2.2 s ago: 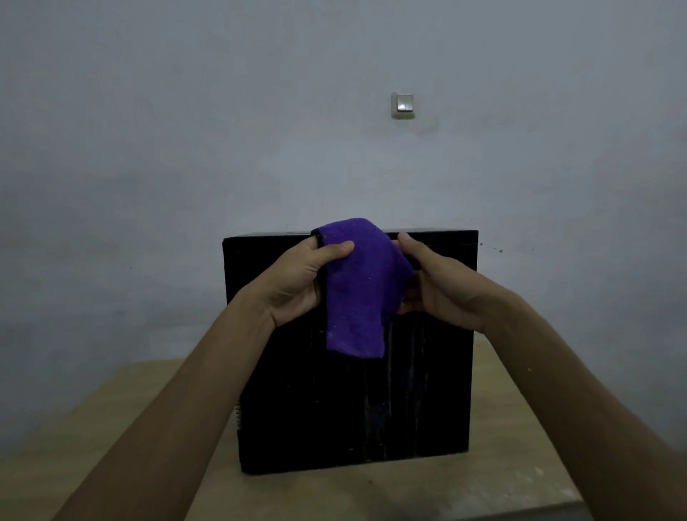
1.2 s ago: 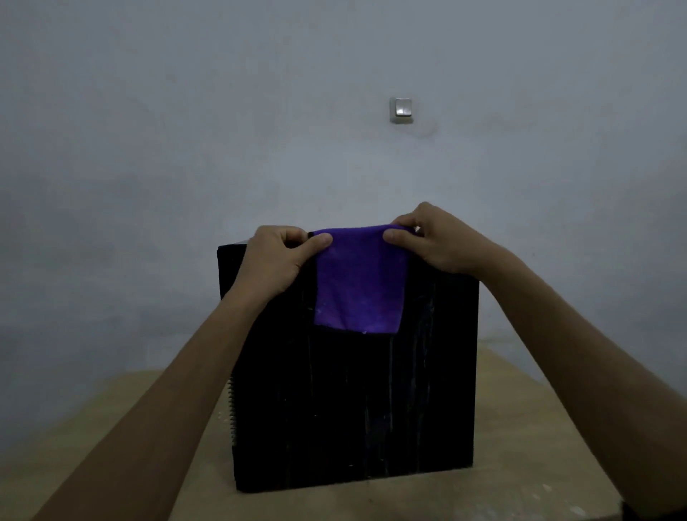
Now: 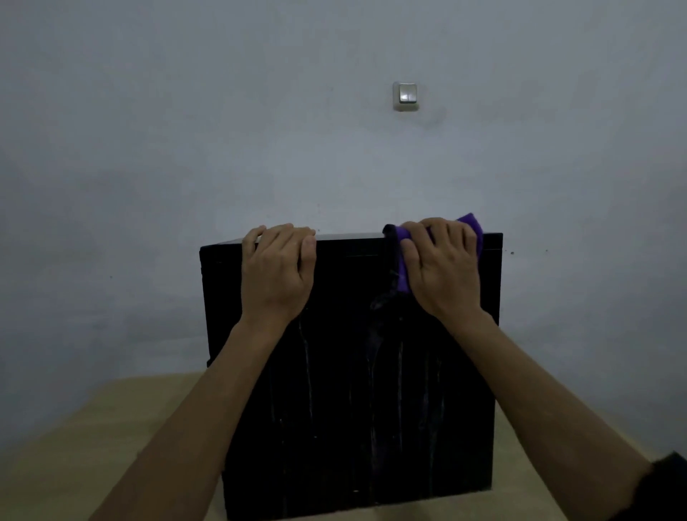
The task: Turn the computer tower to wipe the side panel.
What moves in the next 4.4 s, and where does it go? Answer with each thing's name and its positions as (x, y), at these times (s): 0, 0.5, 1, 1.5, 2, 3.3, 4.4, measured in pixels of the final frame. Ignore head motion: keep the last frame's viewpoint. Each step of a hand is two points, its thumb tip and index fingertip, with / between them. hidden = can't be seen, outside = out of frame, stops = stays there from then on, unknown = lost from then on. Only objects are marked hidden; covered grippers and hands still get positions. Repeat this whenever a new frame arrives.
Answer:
purple cleaning cloth: (435, 256) (425, 257) (448, 256) (454, 257) (475, 278) (476, 298) (476, 359)
left hand: (305, 235)/(308, 235) (327, 234)/(330, 234) (397, 239)/(395, 230) (401, 242)/(399, 228) (438, 247)/(430, 226) (439, 248)/(433, 229) (472, 260)/(460, 227)
right hand: (409, 237)/(412, 230) (399, 238)/(400, 230) (420, 241)/(423, 230) (415, 248)/(422, 220) (473, 271)/(508, 251) (468, 285)/(512, 268) (471, 339)/(508, 323)

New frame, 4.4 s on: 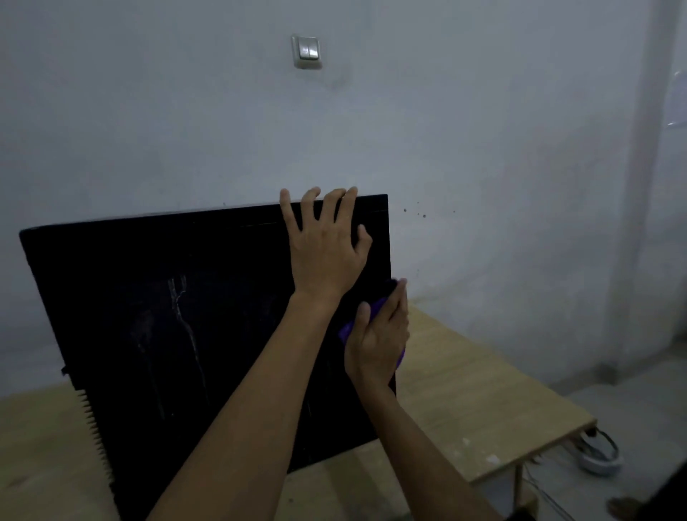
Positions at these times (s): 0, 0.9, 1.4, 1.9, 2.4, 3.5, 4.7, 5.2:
purple cleaning cloth: (374, 321) (374, 347) (382, 385) (385, 388) (409, 274) (200, 237) (148, 245) (184, 244)
left hand: (359, 224)/(348, 190) (352, 228)/(348, 192) (353, 228)/(348, 192) (355, 234)/(347, 192) (364, 240)/(365, 223) (181, 181)/(173, 181) (152, 220)/(137, 208) (206, 222)/(192, 200)
right hand: (367, 302)/(402, 283) (372, 324)/(400, 308) (384, 351)/(404, 346) (397, 366)/(394, 360) (421, 251)/(396, 241) (223, 190)/(242, 194) (274, 220)/(276, 201) (279, 224)/(278, 197)

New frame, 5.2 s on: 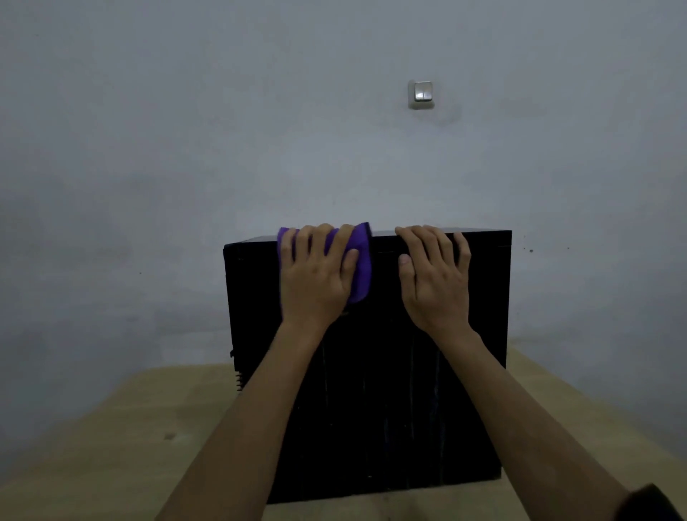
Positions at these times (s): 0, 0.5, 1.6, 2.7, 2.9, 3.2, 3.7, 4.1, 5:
purple cleaning cloth: (327, 263) (283, 269) (252, 298) (253, 343) (250, 328) (255, 394) (259, 397) (261, 456) (266, 497)
left hand: (347, 247)/(336, 227) (313, 251)/(296, 231) (258, 288)/(231, 250) (255, 332)/(233, 297) (247, 316)/(215, 283) (258, 391)/(232, 359) (257, 385)/(231, 356) (263, 449)/(229, 419) (266, 485)/(227, 465)
right hand: (408, 252)/(407, 229) (394, 253)/(404, 229) (382, 285)/(400, 247) (372, 292)/(391, 255) (362, 314)/(380, 275) (356, 334)/(372, 296) (351, 340)/(367, 302) (335, 380)/(351, 341) (328, 455)/(340, 410)

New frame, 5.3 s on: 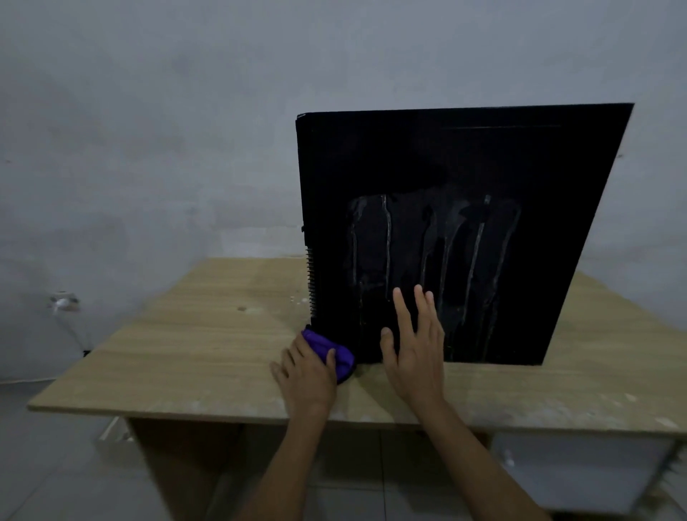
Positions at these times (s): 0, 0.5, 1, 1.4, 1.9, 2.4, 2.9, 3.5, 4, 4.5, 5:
purple cleaning cloth: (328, 356) (340, 359) (357, 340) (368, 275) (372, 186) (361, 176) (360, 166) (377, 167) (375, 165) (439, 180) (367, 181)
left hand: (331, 349)/(299, 336) (344, 341)/(330, 332) (367, 297)/(355, 298) (359, 223)/(357, 237) (352, 130)/(340, 146) (340, 126)/(327, 109) (346, 116)/(327, 108) (343, 121)/(326, 107) (317, 110)/(333, 105) (299, 112)/(328, 104) (296, 117)/(325, 101)
right hand: (390, 327)/(401, 292) (368, 326)/(366, 300) (370, 298)/(363, 301) (383, 239)/(378, 232) (384, 158)/(384, 121) (385, 144)/(385, 122) (361, 187)/(374, 157) (350, 174)/(367, 127) (341, 170)/(365, 123) (416, 180)/(447, 138) (325, 195)/(327, 150)

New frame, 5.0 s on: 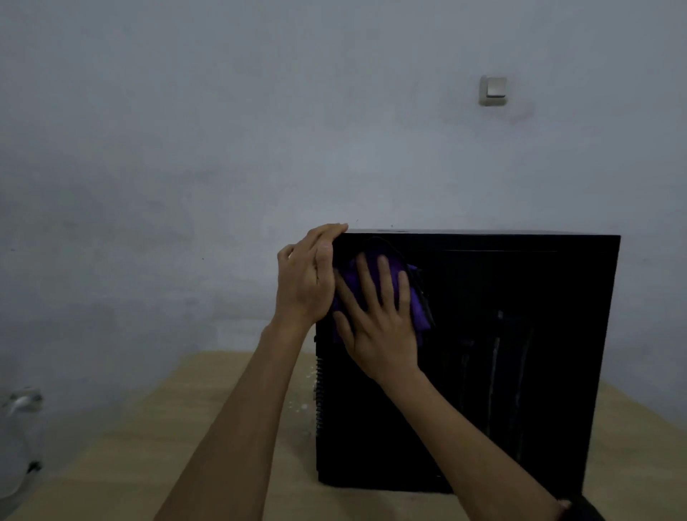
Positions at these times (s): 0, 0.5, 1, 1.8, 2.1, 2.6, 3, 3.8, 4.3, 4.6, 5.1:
purple cleaning cloth: (382, 295) (445, 305) (364, 274) (387, 329) (417, 342) (412, 380) (365, 391) (375, 431) (430, 445) (401, 450) (435, 458)
left hand: (320, 241)/(345, 225) (316, 249)/(321, 227) (299, 245)/(326, 230) (321, 283)/(305, 255) (320, 301)/(309, 273) (319, 304)/(309, 278) (319, 305)/(308, 279) (327, 323)/(308, 298) (323, 323)/(309, 301) (322, 323)/(312, 300) (323, 319)/(316, 299)
right hand: (340, 307)/(345, 266) (407, 310)/(419, 271) (332, 286)/(341, 244) (353, 343)/(363, 304) (383, 343)/(400, 306) (385, 393)/(382, 355) (328, 407)/(331, 368) (352, 454)/(342, 420) (418, 481)/(395, 437) (400, 485)/(367, 458) (445, 489)/(400, 470)

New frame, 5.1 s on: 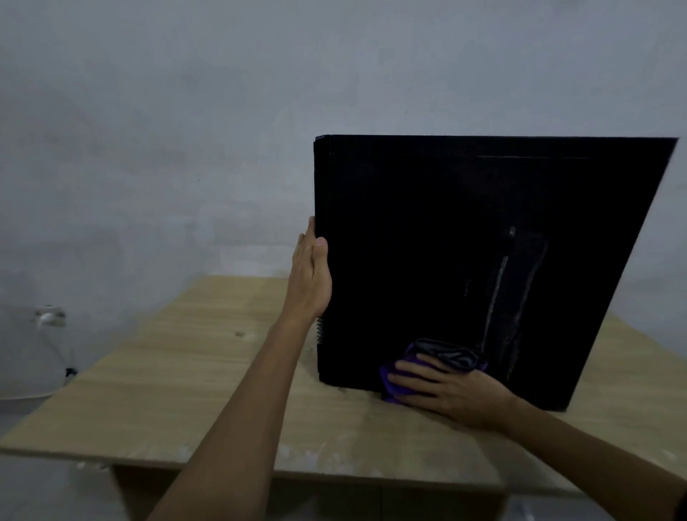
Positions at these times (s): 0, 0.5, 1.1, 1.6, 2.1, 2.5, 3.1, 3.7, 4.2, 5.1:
purple cleaning cloth: (429, 372) (427, 365) (451, 334) (492, 305) (471, 286) (472, 289) (515, 262) (484, 220) (489, 192) (565, 254)
left hand: (320, 235)/(313, 216) (380, 186)/(357, 134) (402, 159)/(398, 123) (473, 273)/(479, 231) (467, 235)/(475, 249) (463, 227)/(472, 245) (476, 210)/(483, 220) (454, 185)/(444, 159) (451, 169)/(449, 122) (477, 175)/(472, 127)
right hand: (437, 398)/(395, 381) (432, 377)/(397, 363) (445, 346)/(416, 336) (498, 269)/(471, 251) (505, 284)/(504, 230) (512, 280)/(509, 255) (560, 194)/(538, 195) (480, 226)/(492, 190) (462, 228)/(483, 159) (535, 273)/(549, 227)

